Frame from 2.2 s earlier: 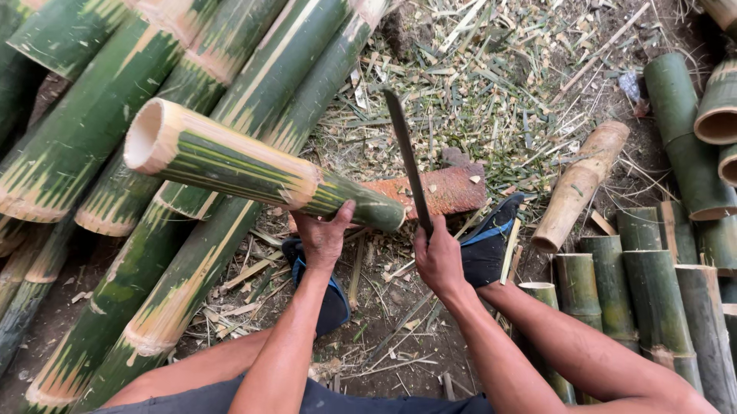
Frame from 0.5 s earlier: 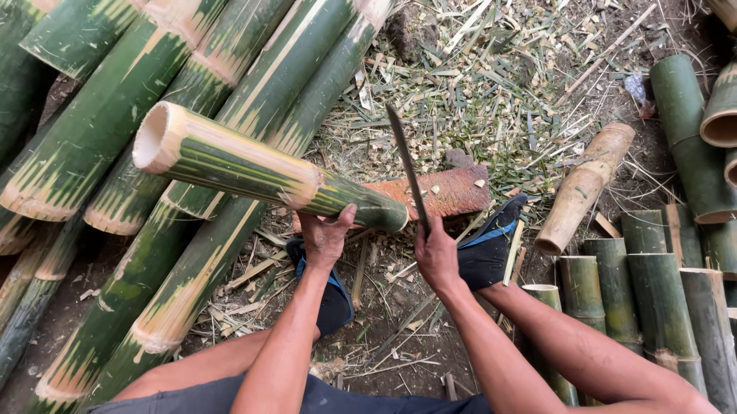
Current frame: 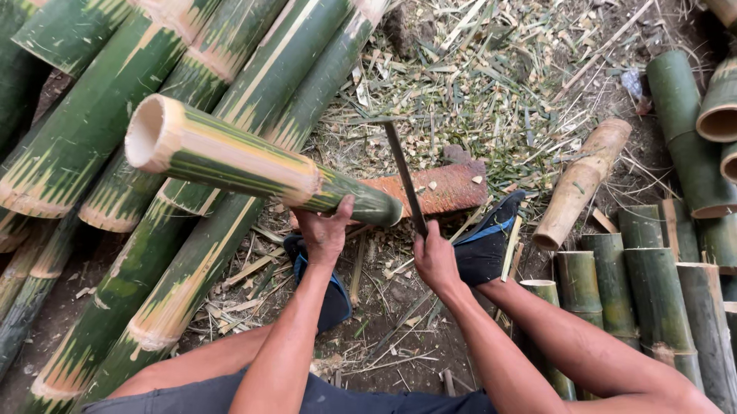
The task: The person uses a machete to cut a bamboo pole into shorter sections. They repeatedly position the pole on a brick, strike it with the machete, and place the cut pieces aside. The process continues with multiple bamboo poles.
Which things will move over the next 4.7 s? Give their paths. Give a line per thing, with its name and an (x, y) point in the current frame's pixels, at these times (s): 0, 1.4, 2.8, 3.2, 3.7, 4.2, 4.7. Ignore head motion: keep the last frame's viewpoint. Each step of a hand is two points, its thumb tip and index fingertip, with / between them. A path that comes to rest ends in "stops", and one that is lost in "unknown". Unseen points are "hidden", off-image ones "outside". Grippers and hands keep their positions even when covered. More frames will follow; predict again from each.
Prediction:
machete with dark blade and blue handle: (411, 195) (402, 204) (405, 174) (404, 200) (401, 201) (411, 166) (405, 174)
left hand: (349, 200)/(300, 176) (342, 203)/(309, 177) (343, 205)/(327, 186) (345, 204)/(329, 183) (337, 210)/(316, 182) (336, 199)/(307, 181) (339, 200)/(314, 179)
right hand: (419, 235)/(427, 232) (411, 229)/(417, 222) (415, 216)/(422, 214) (410, 224)/(415, 209) (409, 228)/(419, 214) (416, 217)/(425, 217) (412, 218)/(418, 215)

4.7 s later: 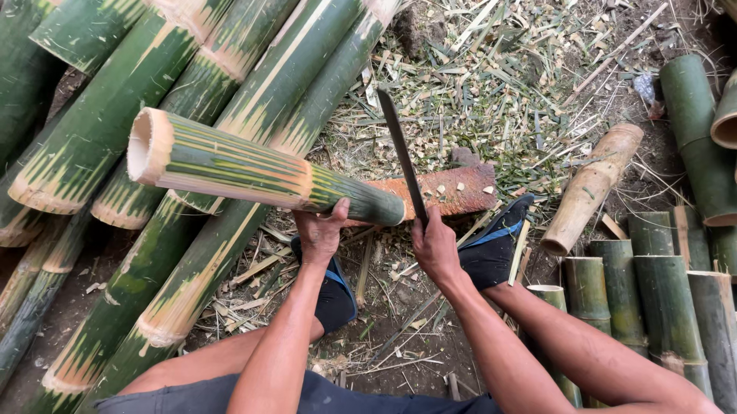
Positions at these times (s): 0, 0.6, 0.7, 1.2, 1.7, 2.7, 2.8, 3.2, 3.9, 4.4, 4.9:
machete with dark blade and blue handle: (411, 179) (416, 171) (413, 185) (401, 190) (419, 206) (408, 198) (413, 202) (403, 198) (402, 187) (409, 165) (402, 179)
left hand: (346, 205)/(321, 183) (345, 206)/(331, 188) (349, 207)/(335, 191) (349, 205)/(336, 187) (346, 197)/(308, 177) (348, 201)/(331, 183) (348, 203)/(332, 184) (344, 207)/(334, 191) (344, 201)/(317, 181) (338, 205)/(328, 191) (343, 206)/(332, 193)
right hand: (418, 224)/(424, 220) (420, 223)/(430, 223) (418, 224)/(423, 224) (413, 224)/(419, 216) (422, 236)/(431, 233) (416, 225)/(421, 215) (420, 226)/(427, 204) (414, 221)/(421, 220) (410, 218)/(419, 218) (415, 212)/(422, 212) (415, 220)/(420, 221)

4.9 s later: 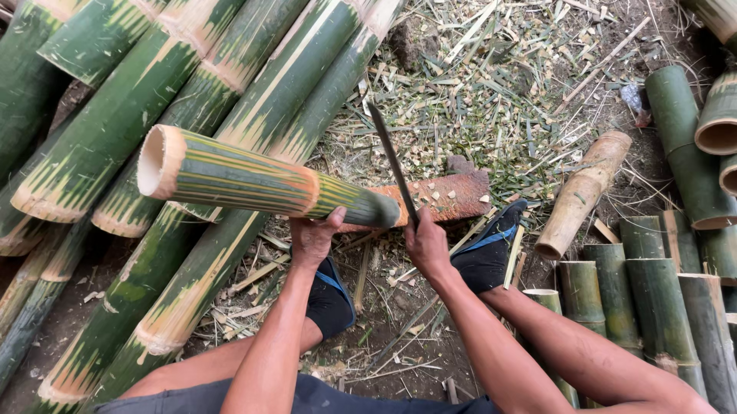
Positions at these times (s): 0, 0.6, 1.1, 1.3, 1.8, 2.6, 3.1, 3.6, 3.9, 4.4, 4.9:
green bamboo section with shaved stripes: (271, 186) (268, 193) (271, 193) (267, 191) (273, 193) (269, 191) (270, 194) (274, 191) (337, 177) (575, 166) outside
machete with dark blade and blue handle: (401, 184) (412, 175) (409, 171) (402, 191) (407, 188) (415, 181) (412, 179) (411, 225) (417, 230) stops
left hand: (343, 210)/(332, 197) (344, 209)/(328, 196) (345, 217)/(333, 202) (346, 216)/(335, 202) (346, 221)/(336, 203) (345, 215)/(332, 199) (342, 222)/(334, 208) (310, 225)/(320, 200) (348, 208)/(359, 188) (531, 238)/(523, 205) (586, 256)/(581, 238)
right hand: (414, 224)/(418, 225) (418, 226)/(426, 224) (420, 220)/(426, 221) (413, 228)/(421, 225) (418, 224)/(425, 224) (417, 222)/(423, 222) (419, 222)/(426, 222) (410, 257)/(419, 251) (441, 266)/(425, 254) (534, 270)/(523, 250) (729, 259)/(724, 259)

